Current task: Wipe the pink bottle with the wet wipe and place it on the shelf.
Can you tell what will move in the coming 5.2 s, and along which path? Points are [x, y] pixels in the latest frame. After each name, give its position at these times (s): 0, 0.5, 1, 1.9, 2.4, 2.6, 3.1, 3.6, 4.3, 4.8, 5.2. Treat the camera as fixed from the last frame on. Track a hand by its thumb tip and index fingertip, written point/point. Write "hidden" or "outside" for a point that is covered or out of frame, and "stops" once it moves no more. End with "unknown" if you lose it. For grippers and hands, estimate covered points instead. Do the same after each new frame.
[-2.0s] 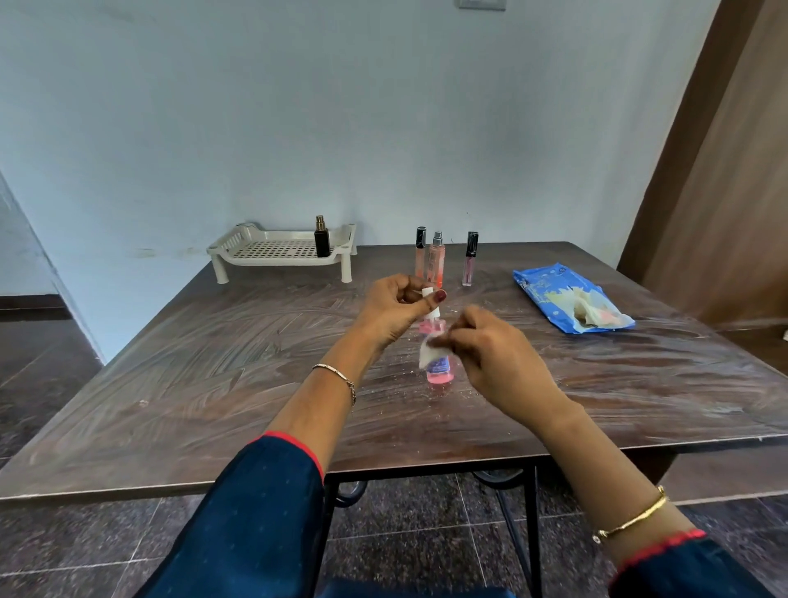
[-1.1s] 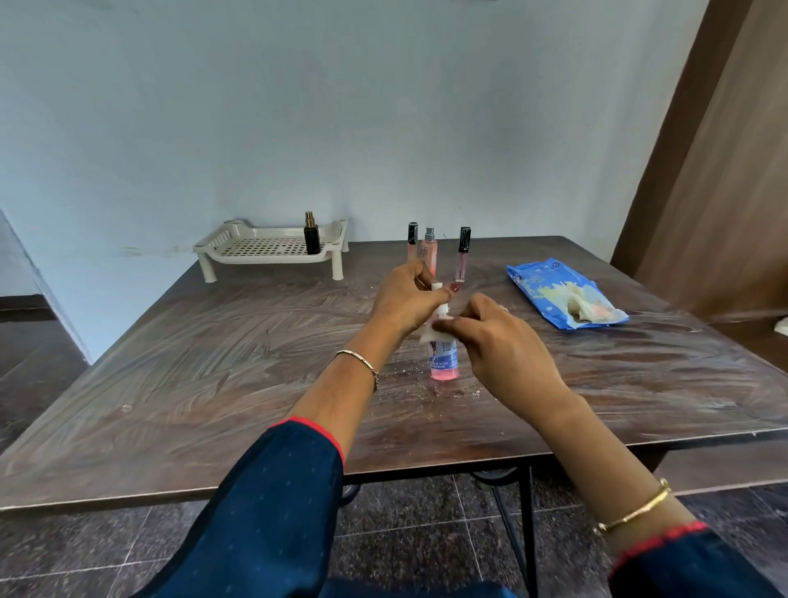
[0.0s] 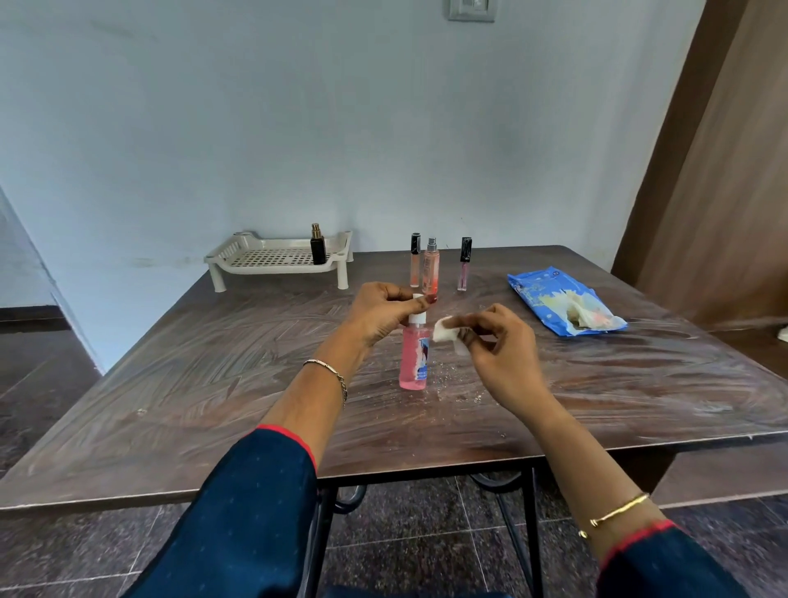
pink spray bottle with white nozzle: [414, 348] [410, 345] [403, 348] [417, 337] [415, 307] [411, 308] [415, 308] [416, 299] [409, 308] [409, 318] [389, 307]
white wet wipe: [447, 333] [402, 360] [410, 380] [425, 310] [432, 356] [435, 351] [434, 366] [414, 364] [449, 284] [404, 343] [434, 331]
left hand: [435, 301]/[424, 304] [428, 299]/[418, 305] [408, 299]/[406, 306] [394, 280]/[413, 288] [389, 260]/[401, 264] [402, 260]/[407, 268] [420, 265]/[428, 264] [443, 293]/[434, 285] [399, 286]/[421, 291] [366, 278]/[437, 301] [387, 296]/[401, 300]
right hand: [460, 331]/[443, 320] [418, 371]/[398, 355] [429, 376]/[407, 371] [414, 341]/[410, 317] [429, 356]/[424, 336] [444, 341]/[434, 337] [427, 341]/[419, 346] [417, 337]/[403, 333] [441, 286]/[441, 278] [429, 376]/[416, 359] [453, 341]/[437, 324]

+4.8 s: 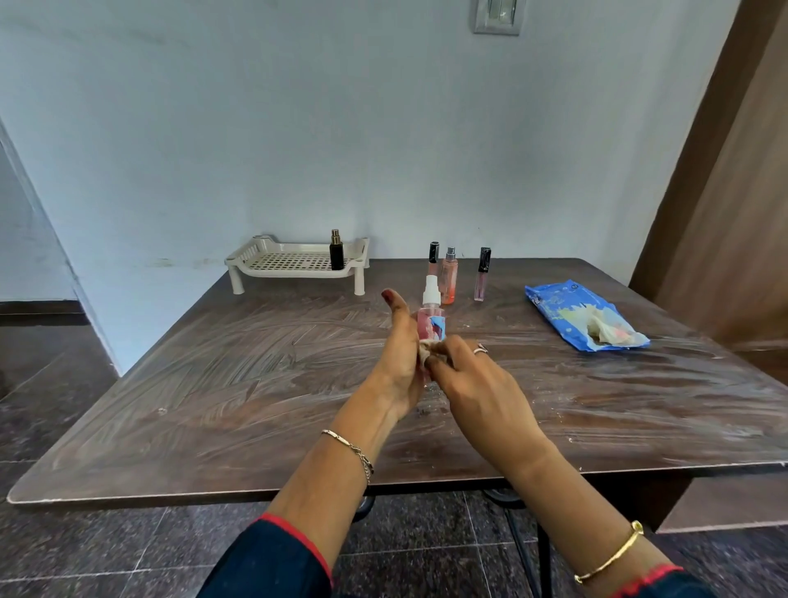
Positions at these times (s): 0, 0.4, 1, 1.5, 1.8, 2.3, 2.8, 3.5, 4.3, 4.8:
pink spray bottle with white nozzle: [431, 328] [412, 316] [419, 317] [434, 346] [436, 339] [421, 330] [416, 329] [370, 297] [307, 241] [311, 244]
white wet wipe: [426, 353] [456, 342] [433, 289] [447, 307] [455, 288] [429, 302] [442, 323] [413, 355] [362, 291] [362, 286]
left hand: [391, 286]/[459, 312] [410, 305]/[424, 309] [413, 290]/[435, 306] [439, 317]/[444, 336] [441, 320]/[450, 332] [420, 327]/[436, 309] [415, 329]/[419, 315] [375, 288]/[379, 289] [309, 231]/[301, 234] [323, 239]/[304, 240]
right hand: [450, 387]/[437, 369] [475, 352]/[459, 334] [462, 313]/[437, 283] [457, 300]/[447, 299] [471, 297]/[455, 306] [438, 320]/[429, 302] [455, 334]/[448, 308] [431, 362]/[418, 350] [369, 291]/[360, 287] [366, 286]/[360, 280]

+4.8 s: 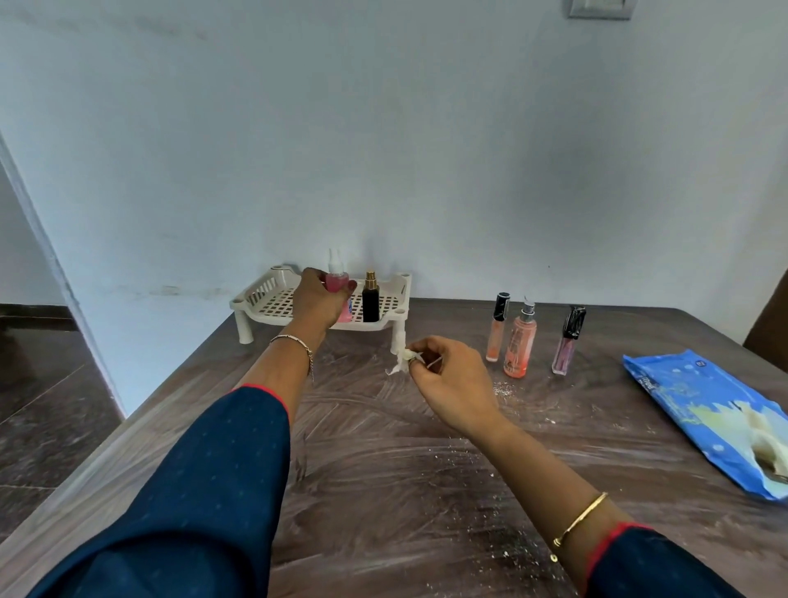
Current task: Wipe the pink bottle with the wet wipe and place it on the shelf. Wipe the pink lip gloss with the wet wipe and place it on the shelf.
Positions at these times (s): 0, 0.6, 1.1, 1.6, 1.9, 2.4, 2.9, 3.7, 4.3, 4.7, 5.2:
white wet wipe: [405, 359] [426, 350] [494, 354] [520, 358] [538, 350] [542, 400] [485, 490] [477, 559] [472, 515] [466, 554] [463, 573]
peach-pink lip gloss with black cap: [496, 327] [496, 327] [496, 327] [506, 329] [508, 332] [497, 445] [493, 550] [486, 535] [484, 550] [476, 531] [471, 524]
left hand: [355, 281]/[331, 279] [356, 247]/[327, 227] [498, 282]/[492, 277] [517, 289]/[501, 294] [519, 281]/[500, 289] [506, 364]/[464, 371] [506, 459]/[468, 447] [493, 443]/[465, 443] [493, 452]/[467, 446] [484, 438]/[467, 437] [476, 439]/[465, 434]
right hand: [411, 360]/[402, 349] [433, 354]/[426, 342] [501, 360]/[490, 350] [527, 361]/[519, 353] [544, 353]/[537, 343] [554, 417]/[555, 381] [528, 511]/[504, 480] [506, 574]/[478, 547] [498, 535]/[479, 510] [497, 569]/[466, 542] [494, 586]/[467, 560]

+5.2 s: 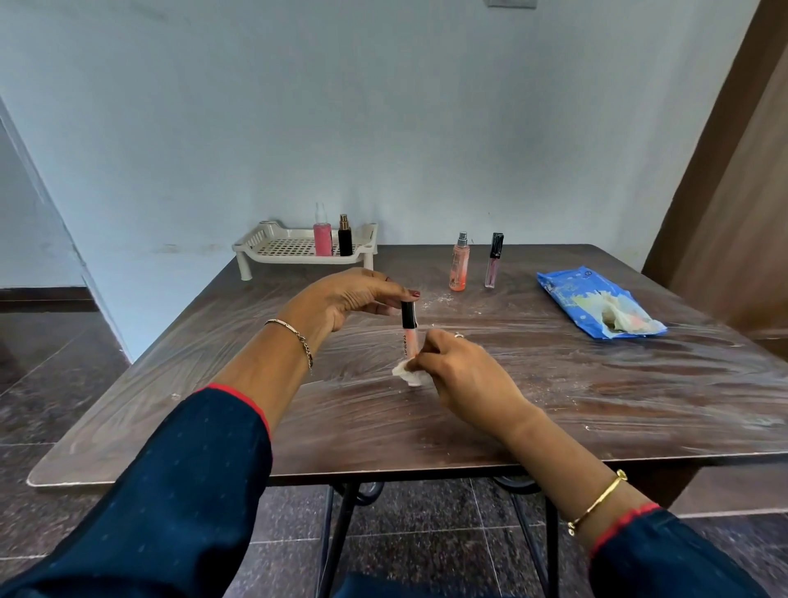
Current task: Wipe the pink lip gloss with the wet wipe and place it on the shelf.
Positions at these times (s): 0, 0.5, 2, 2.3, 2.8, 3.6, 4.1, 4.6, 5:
white wet wipe: [409, 372] [394, 323] [407, 399] [406, 371] [384, 355] [395, 398] [403, 391] [424, 377] [410, 321]
peach-pink lip gloss with black cap: [411, 340] [409, 354] [405, 345] [406, 345] [391, 469] [416, 521] [433, 557] [402, 438] [406, 371]
left hand: [415, 298]/[410, 301] [399, 309]/[401, 311] [402, 304]/[409, 293] [410, 305]/[411, 297] [378, 327]/[379, 327] outside/[459, 574] [414, 556]/[421, 528] [382, 398]/[380, 373] [397, 338]/[399, 313]
right hand: [427, 377]/[411, 365] [410, 336]/[399, 323] [430, 400]/[411, 395] [427, 376]/[415, 369] [399, 362]/[391, 353] [415, 401]/[396, 399] [418, 394]/[401, 388] [417, 383]/[424, 363] [422, 325]/[417, 317]

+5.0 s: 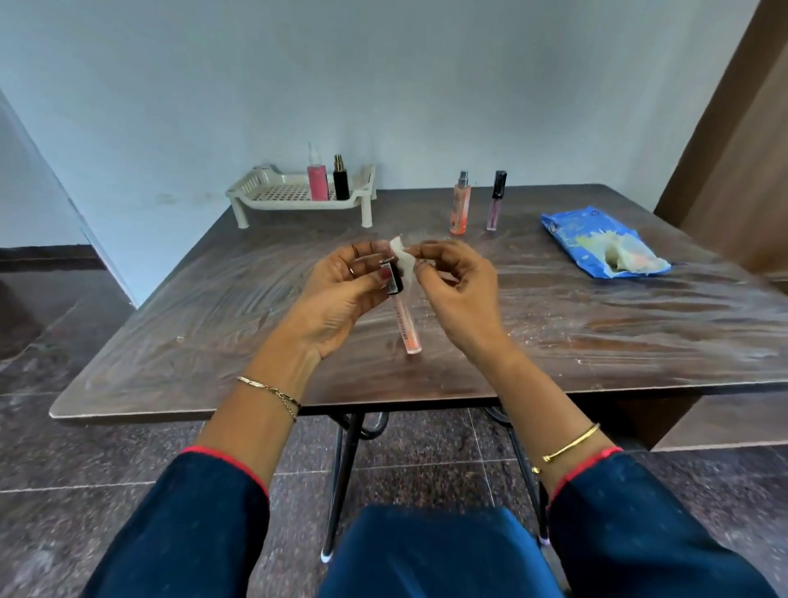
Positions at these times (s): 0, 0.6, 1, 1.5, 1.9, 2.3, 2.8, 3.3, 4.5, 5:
white wet wipe: [404, 258] [402, 332] [387, 273] [410, 341] [395, 274] [410, 326] [407, 308] [412, 278] [416, 288] [414, 304]
peach-pink lip gloss with black cap: [401, 307] [386, 298] [398, 306] [403, 298] [405, 300] [405, 294] [407, 298] [398, 300] [396, 312] [398, 312]
left hand: [392, 274]/[393, 249] [382, 269]/[389, 247] [385, 259]/[386, 249] [400, 256]/[395, 246] [404, 251]/[399, 248] [408, 253]/[401, 249] [408, 255]/[403, 251] [395, 262]/[390, 255] [402, 281]/[399, 272] [396, 285]/[398, 280]
right hand: [416, 261]/[411, 252] [412, 339]/[403, 337] [392, 281]/[389, 275] [426, 345]/[411, 337] [402, 283]/[399, 274] [428, 333]/[414, 323] [419, 317]/[410, 310] [403, 292]/[407, 273] [427, 297]/[411, 271] [411, 314]/[400, 294]

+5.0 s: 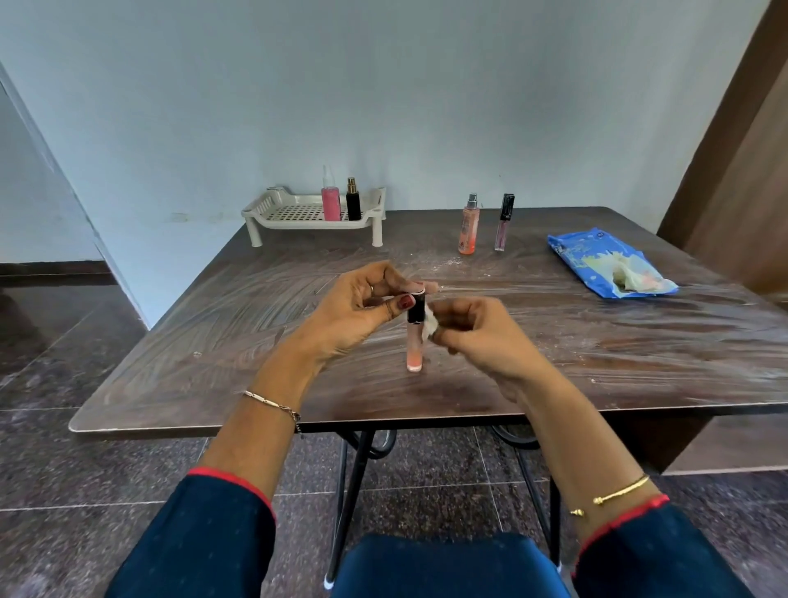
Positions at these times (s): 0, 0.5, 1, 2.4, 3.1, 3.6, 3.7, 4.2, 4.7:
white wet wipe: [430, 323] [420, 328] [428, 295] [396, 273] [434, 268] [425, 272] [420, 265] [390, 223] [363, 230]
peach-pink lip gloss with black cap: [415, 330] [415, 330] [417, 331] [400, 266] [389, 232] [388, 233] [379, 229] [294, 175] [303, 188]
left hand: [413, 305]/[415, 299] [416, 302]/[423, 290] [424, 340]/[428, 282] [404, 282]/[404, 253] [401, 234]/[394, 223] [399, 236]/[388, 222] [390, 232]/[379, 218] [303, 170]/[284, 165] [305, 181]/[293, 178]
right hand: [426, 333]/[416, 314] [419, 338]/[421, 321] [420, 307]/[431, 297] [405, 273]/[395, 256] [416, 270]/[431, 265] [404, 280]/[424, 273] [400, 269]/[422, 265] [392, 209]/[396, 219] [374, 225]/[365, 224]

